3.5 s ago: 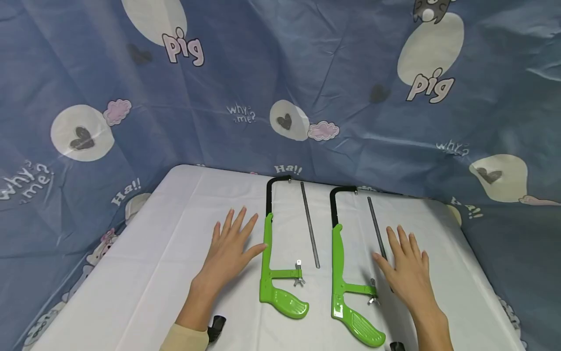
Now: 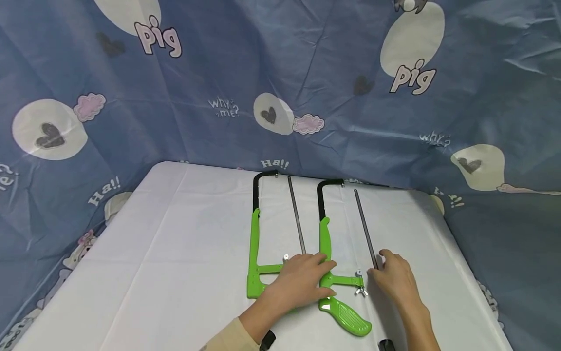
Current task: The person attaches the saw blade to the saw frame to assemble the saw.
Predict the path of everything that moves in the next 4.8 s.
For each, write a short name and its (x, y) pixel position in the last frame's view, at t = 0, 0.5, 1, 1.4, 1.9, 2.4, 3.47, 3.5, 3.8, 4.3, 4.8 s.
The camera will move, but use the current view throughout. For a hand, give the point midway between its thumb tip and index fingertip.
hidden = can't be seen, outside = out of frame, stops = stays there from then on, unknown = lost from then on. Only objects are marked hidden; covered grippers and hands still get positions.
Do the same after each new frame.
gray metal saw blade: (368, 235) (368, 235) (368, 235) (367, 235) (367, 235) (367, 235) (365, 234) (365, 234) (363, 232) (359, 228) (357, 227)

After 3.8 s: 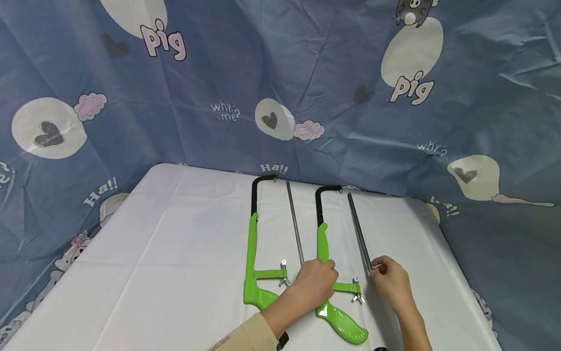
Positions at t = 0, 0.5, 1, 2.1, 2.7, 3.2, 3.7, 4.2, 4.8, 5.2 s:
gray metal saw blade: (361, 238) (357, 233) (355, 233) (351, 234) stops
right hand: (366, 269) (363, 266) (361, 265) (357, 267) (353, 265) (352, 266) (351, 266) (351, 267) (357, 287) (358, 294)

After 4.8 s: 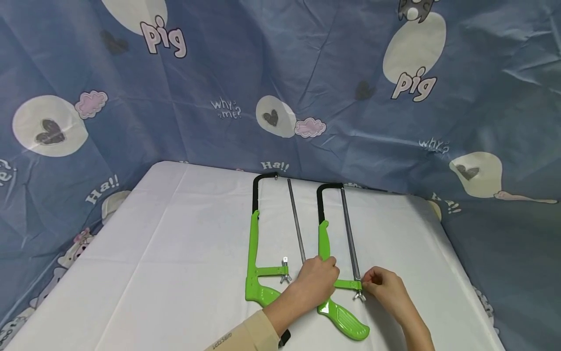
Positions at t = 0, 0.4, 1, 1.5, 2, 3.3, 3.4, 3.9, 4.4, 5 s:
right hand: (358, 284) (359, 291) (356, 300) (356, 300) (354, 302) (355, 296) (356, 296) (356, 298) (356, 301) (351, 300)

